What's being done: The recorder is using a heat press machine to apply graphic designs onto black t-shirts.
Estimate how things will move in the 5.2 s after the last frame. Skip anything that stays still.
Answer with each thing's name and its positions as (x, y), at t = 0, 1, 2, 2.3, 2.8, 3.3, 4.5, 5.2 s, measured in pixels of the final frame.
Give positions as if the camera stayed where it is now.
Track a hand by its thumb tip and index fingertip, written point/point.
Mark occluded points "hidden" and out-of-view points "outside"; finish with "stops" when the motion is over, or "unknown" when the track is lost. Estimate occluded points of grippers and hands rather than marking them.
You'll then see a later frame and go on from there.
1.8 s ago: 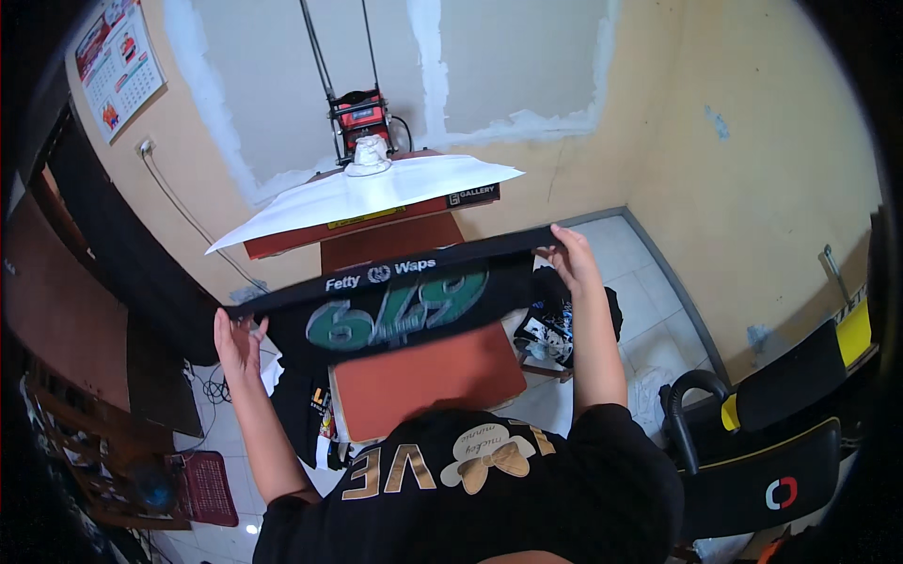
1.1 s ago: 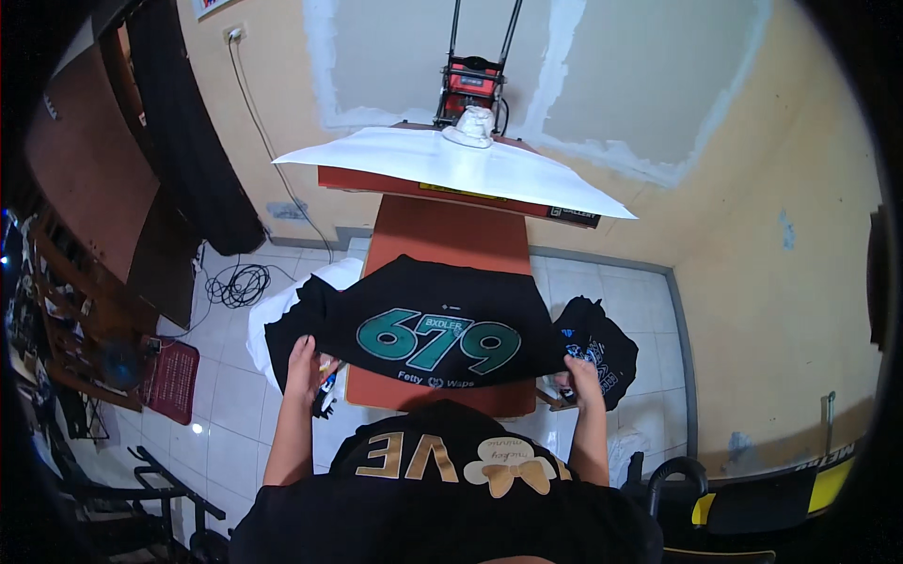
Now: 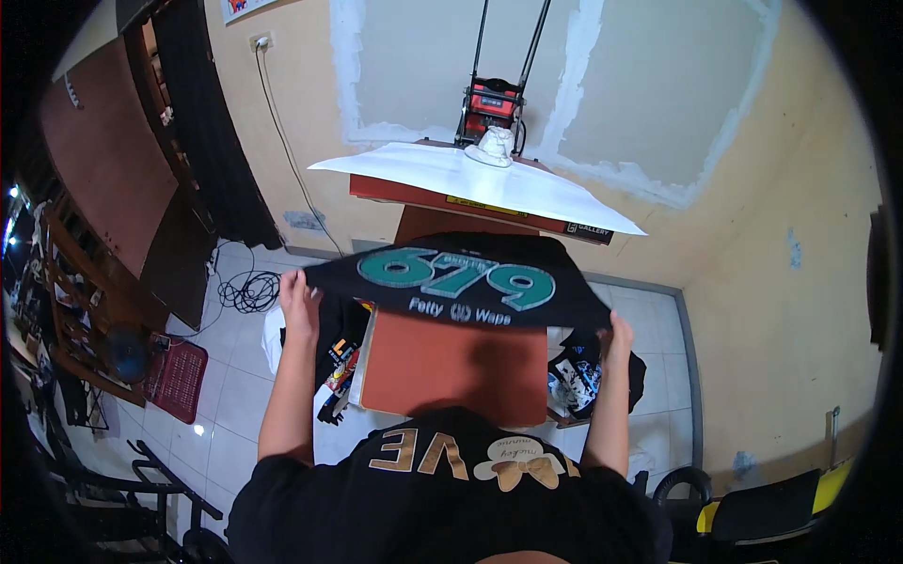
black t-shirt with green 679 print: (457, 275) (457, 350) (453, 351) (455, 351) (460, 352) (460, 351) (456, 405) (456, 405)
black t-shirt with colorful VILLE BOYS lettering: (339, 341) (339, 341) (339, 341) (339, 341) (339, 341) (339, 341) (339, 341) (319, 336)
left hand: (298, 273)/(300, 275) (350, 379)/(334, 365) (390, 404)/(356, 364) (388, 399)/(356, 359) (378, 384)/(350, 358) (345, 385)/(348, 398) (321, 400)/(314, 392) (312, 388)/(308, 387)
right hand: (614, 314)/(611, 322) (526, 368)/(537, 348) (379, 368)/(368, 351) (511, 324)/(520, 305) (506, 405)/(524, 374) (529, 407)/(527, 407) (560, 360)/(558, 361) (504, 387)/(516, 369)

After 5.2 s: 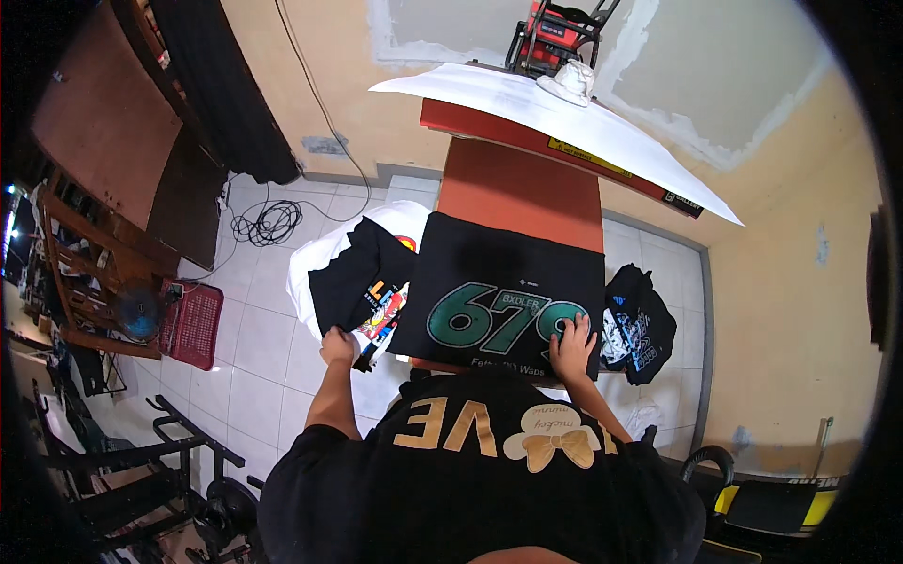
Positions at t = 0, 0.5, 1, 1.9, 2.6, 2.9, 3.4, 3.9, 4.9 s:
black t-shirt with colorful VILLE BOYS lettering: (361, 286) (374, 267) (443, 372) (546, 316) (523, 302) (521, 302) (515, 299) (509, 297) (363, 301)
left hand: (344, 334)/(339, 333) (331, 283)/(328, 281) (431, 310)/(431, 300) (435, 251)/(421, 233) (411, 333)/(414, 331) (408, 337)/(414, 330) (406, 341)/(413, 330) (404, 341)/(410, 329) (248, 292)/(250, 289)
right hand: (553, 340)/(567, 322) (548, 332)/(560, 316) (454, 338)/(449, 281) (637, 280)/(636, 271) (567, 363)/(564, 358) (513, 339)/(511, 316) (557, 277)/(566, 255) (554, 377)/(554, 354) (469, 229)/(468, 233)

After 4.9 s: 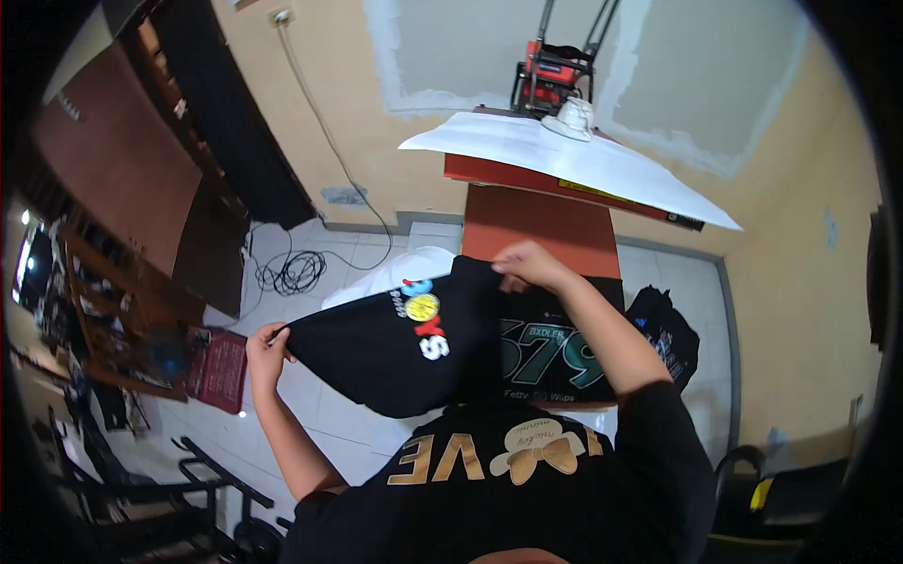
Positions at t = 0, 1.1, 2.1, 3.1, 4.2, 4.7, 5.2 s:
black t-shirt with green 679 print: (553, 343) (553, 343) (584, 333) (367, 292) (387, 311) (403, 316) (403, 316)
left hand: (289, 333)/(290, 331) (409, 374)/(413, 378) (405, 360)/(402, 347) (318, 393)/(313, 384) (347, 403)/(347, 405) (342, 385)/(343, 388) (538, 341)/(535, 326)
right hand: (494, 268)/(494, 271) (536, 316)/(537, 289) (658, 356)/(652, 344) (455, 251)/(456, 248) (463, 267)/(464, 261) (442, 325)/(440, 317) (635, 338)/(637, 332)

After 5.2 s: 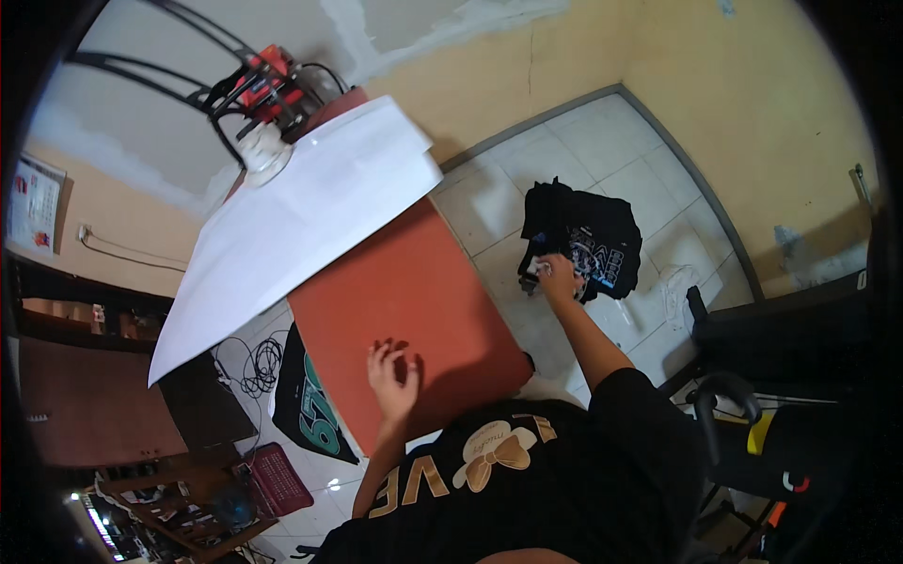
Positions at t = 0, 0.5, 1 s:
black t-shirt with gray outlined lettering: (593, 243) (592, 253) (616, 242)
left hand: (413, 366)/(400, 354) (483, 339)/(462, 316) (480, 339)/(458, 316)
right hand: (538, 270)/(538, 262) (555, 255)/(564, 263) (591, 227)/(594, 226)

